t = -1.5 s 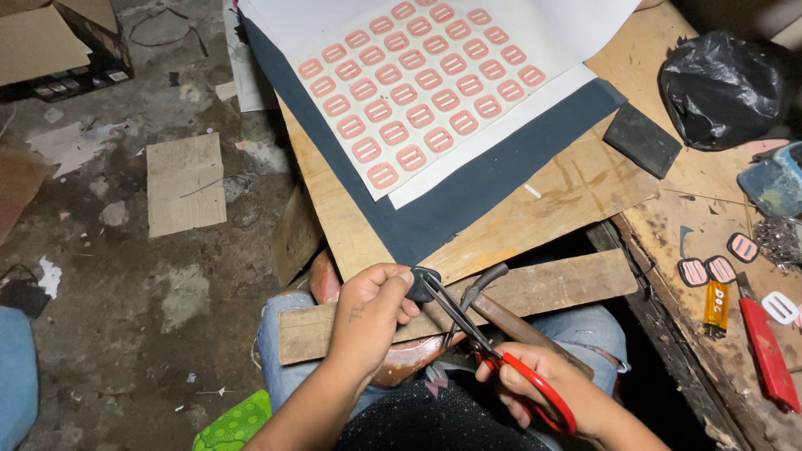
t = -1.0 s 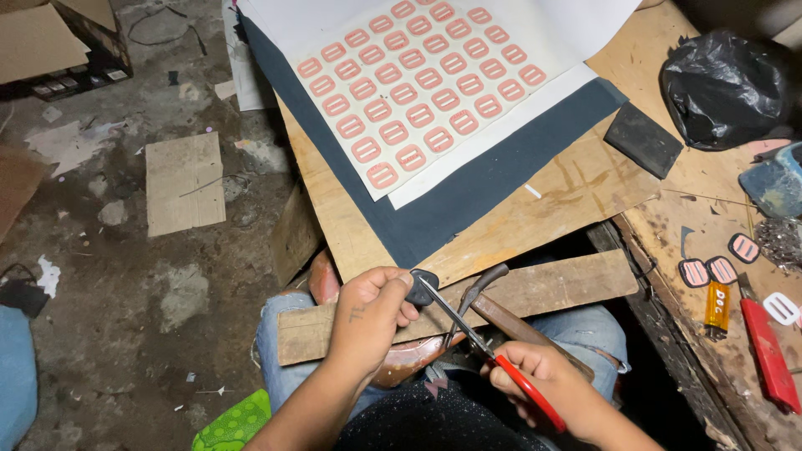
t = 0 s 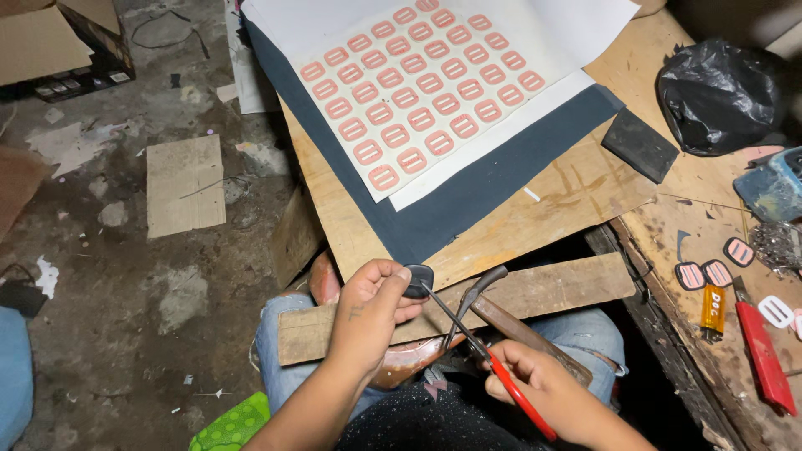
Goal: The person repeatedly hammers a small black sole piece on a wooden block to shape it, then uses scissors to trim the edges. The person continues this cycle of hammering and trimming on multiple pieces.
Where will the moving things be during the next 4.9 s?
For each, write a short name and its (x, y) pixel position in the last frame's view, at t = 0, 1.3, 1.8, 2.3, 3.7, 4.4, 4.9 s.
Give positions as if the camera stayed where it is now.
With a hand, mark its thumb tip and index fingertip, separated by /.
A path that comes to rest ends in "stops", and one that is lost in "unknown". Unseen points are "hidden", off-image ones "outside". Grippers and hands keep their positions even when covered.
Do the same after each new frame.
red-handled scissors: (485, 352) (488, 349) (484, 352) (707, 235) (714, 241) stops
wooden-handled cobbler's hammer: (508, 324) (508, 324) (508, 324) (508, 324) (508, 324) (528, 330) (527, 388)
small black buckle-shaped piece with pink backing: (419, 281) (426, 280) (425, 283) (410, 294) (452, 324) (423, 297) (444, 306)
left hand: (406, 273)/(409, 274) (405, 275)/(418, 283) (403, 274)/(416, 287) (407, 300)/(408, 279) (455, 337)/(459, 306) (411, 303)/(410, 286) (432, 315)/(435, 302)
right hand: (486, 387)/(485, 377) (508, 367)/(486, 385) (489, 382)/(490, 387) (687, 259)/(721, 258) (469, 337)/(460, 312) (533, 353)/(551, 323) (468, 373)/(473, 347)

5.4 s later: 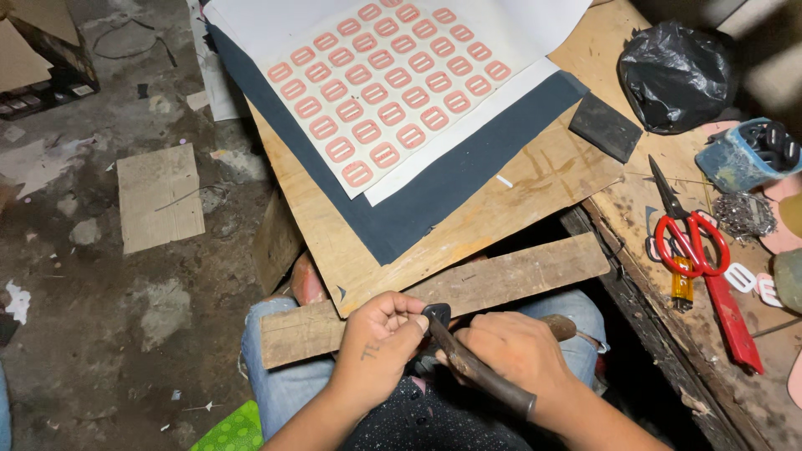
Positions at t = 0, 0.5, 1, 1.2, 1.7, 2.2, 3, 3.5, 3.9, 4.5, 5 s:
wooden-handled cobbler's hammer: (486, 363) (490, 366) (503, 336) (496, 340) (480, 362) (494, 362) (508, 309) (479, 331) (500, 309) (482, 306) (483, 305)
small black buckle-shaped piece with pink backing: (436, 316) (434, 324) (439, 314) (441, 328) (431, 301) (448, 329) (443, 307) stops
left hand: (423, 321)/(426, 311) (421, 325)/(424, 315) (433, 325)/(431, 301) (430, 322)/(438, 308) (426, 314)/(426, 297) (430, 332)/(431, 326) (443, 334)/(439, 305) (444, 327)/(436, 294) (449, 329)/(451, 306) (447, 328)/(439, 293) (447, 331)/(437, 296)
right hand: (448, 367)/(458, 347) (449, 370)/(472, 357) (458, 326)/(459, 307) (455, 333)/(457, 311) (435, 354)/(439, 336) (453, 361)/(481, 362) (497, 335)/(510, 321) (485, 349)/(466, 308) (498, 328)/(494, 294) (481, 333)/(472, 292) (483, 329)/(481, 295)

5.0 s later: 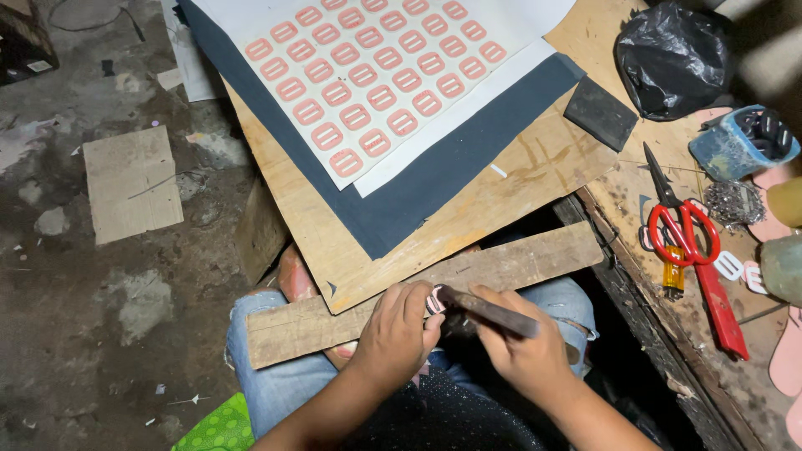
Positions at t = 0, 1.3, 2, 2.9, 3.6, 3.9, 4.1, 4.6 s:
wooden-handled cobbler's hammer: (491, 313) (484, 313) (518, 321) (492, 340) (485, 358) (484, 356) (491, 338) (506, 300)
small black buckle-shaped piece with pink backing: (436, 299) (434, 300) (423, 289) (438, 312) (430, 294) (436, 303) (443, 312) (436, 297)
left hand: (440, 322)/(430, 287) (437, 322)/(425, 285) (420, 296)/(423, 279) (426, 316)/(438, 298) (414, 295)/(425, 279) (418, 308)/(435, 295) (422, 316)/(440, 303) (435, 325)/(431, 308)
right hand: (477, 321)/(475, 287) (457, 319)/(452, 307) (490, 327)/(490, 286) (464, 355)/(454, 326) (460, 357)/(457, 329) (452, 359)/(452, 342) (454, 351)/(467, 349) (487, 321)/(492, 304)

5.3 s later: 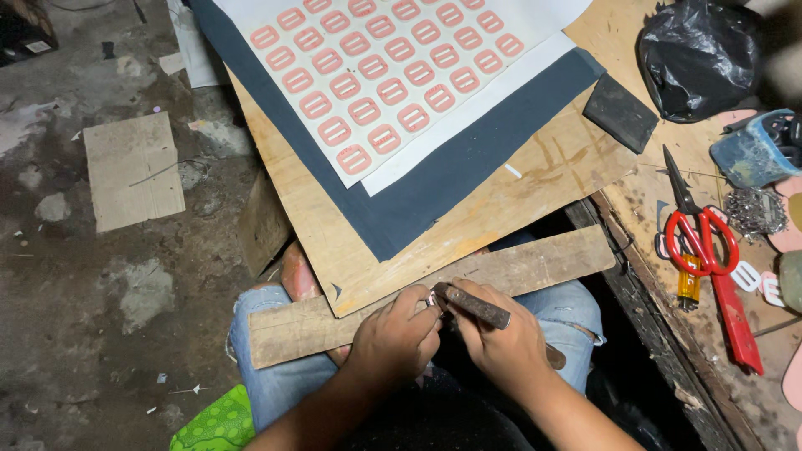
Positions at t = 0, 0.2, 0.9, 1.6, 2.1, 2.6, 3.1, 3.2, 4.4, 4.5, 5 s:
wooden-handled cobbler's hammer: (476, 307) (478, 305) (493, 296) (544, 314) (501, 347) (495, 364) (500, 369) (503, 364) (524, 282) (509, 289) (483, 318)
left hand: (437, 329)/(439, 314) (437, 330)/(436, 314) (442, 328)/(437, 312) (425, 301)/(428, 285) (432, 308)/(438, 298) (432, 318)/(437, 305) (423, 311)/(433, 298) (423, 314)/(435, 295) (441, 328)/(441, 317) (446, 324)/(439, 310) (438, 320)/(433, 307)
right hand: (456, 308)/(454, 284) (459, 314)/(452, 290) (471, 303)/(467, 292) (531, 331)/(535, 288) (474, 363)/(475, 323) (460, 365)/(465, 330) (465, 370)/(473, 338) (467, 365)/(475, 334) (508, 314)/(519, 291) (495, 308)/(497, 286) (480, 333)/(470, 293)

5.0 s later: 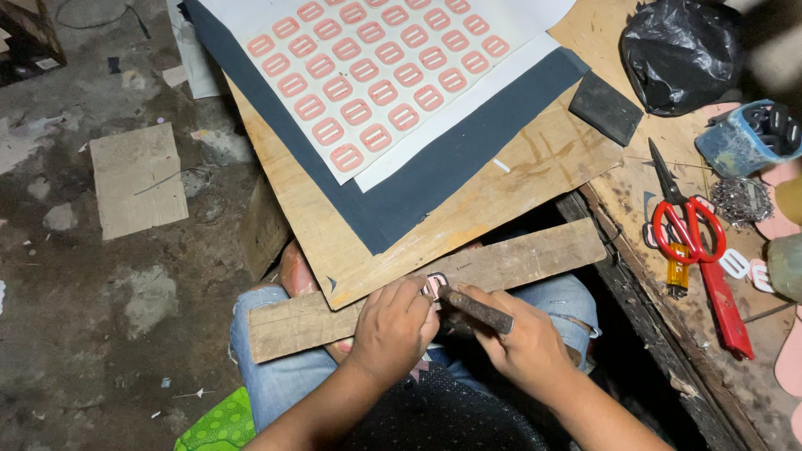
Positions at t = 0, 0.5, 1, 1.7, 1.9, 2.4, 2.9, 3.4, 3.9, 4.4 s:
red-handled scissors: (674, 197) (674, 197) (674, 197) (674, 197) (674, 197) (674, 197) (674, 197) (673, 203) (646, 208) (577, 250)
wooden-handled cobbler's hammer: (477, 311) (472, 311) (500, 300) (470, 291) (474, 285) (483, 292) stops
small black buckle-shaped piece with pink backing: (435, 286) (435, 288) (436, 288) (425, 290) (430, 291) (568, 210) (783, 148) hidden hidden hidden
small black buckle-shaped piece with pink backing: (654, 234) (654, 234) (654, 234) (654, 234) (654, 234) (654, 234) (654, 234) (654, 234) (578, 264) (498, 295)
left hand: (433, 314)/(428, 301) (428, 314)/(426, 302) (435, 313)/(430, 302) (408, 289)/(414, 278) (416, 299)/(421, 281) (406, 311)/(409, 290) (401, 304)/(407, 280) (393, 308)/(391, 289) (389, 313)/(390, 295) (450, 313)/(456, 285)
right hand: (474, 325)/(463, 286) (469, 328)/(455, 295) (496, 305)/(489, 266) (462, 312)/(473, 275) (466, 302)/(472, 275) (576, 221)/(580, 204) (789, 129)/(801, 132) (654, 234)/(687, 222) (629, 250)/(657, 232) (513, 299)/(519, 281)

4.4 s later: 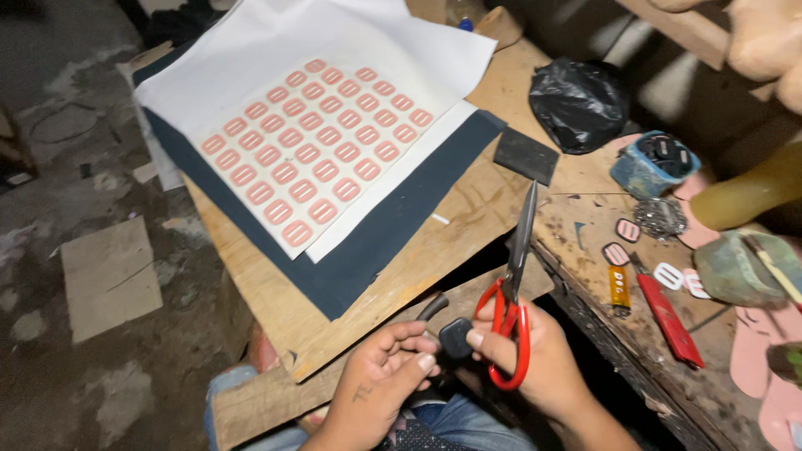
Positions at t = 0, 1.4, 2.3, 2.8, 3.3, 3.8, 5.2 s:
red-handled scissors: (511, 286) (440, 371) (446, 371) (436, 372) (442, 360) (440, 358) (434, 353)
small black buckle-shaped piece with pink backing: (456, 338) (374, 324) (369, 315) (372, 322) (366, 316) (360, 308) (351, 299)
left hand: (418, 363)/(422, 334) (362, 319)/(368, 310) (366, 329)/(364, 304) (355, 313)/(371, 322) (351, 305)/(366, 321) (350, 303)/(356, 312) (351, 307)/(350, 297)
right hand: (474, 340)/(479, 321) (483, 377)/(453, 407) (476, 396)/(456, 404) (472, 383)/(457, 411) (464, 381)/(461, 386) (459, 382)/(467, 381) (451, 380)/(453, 378)

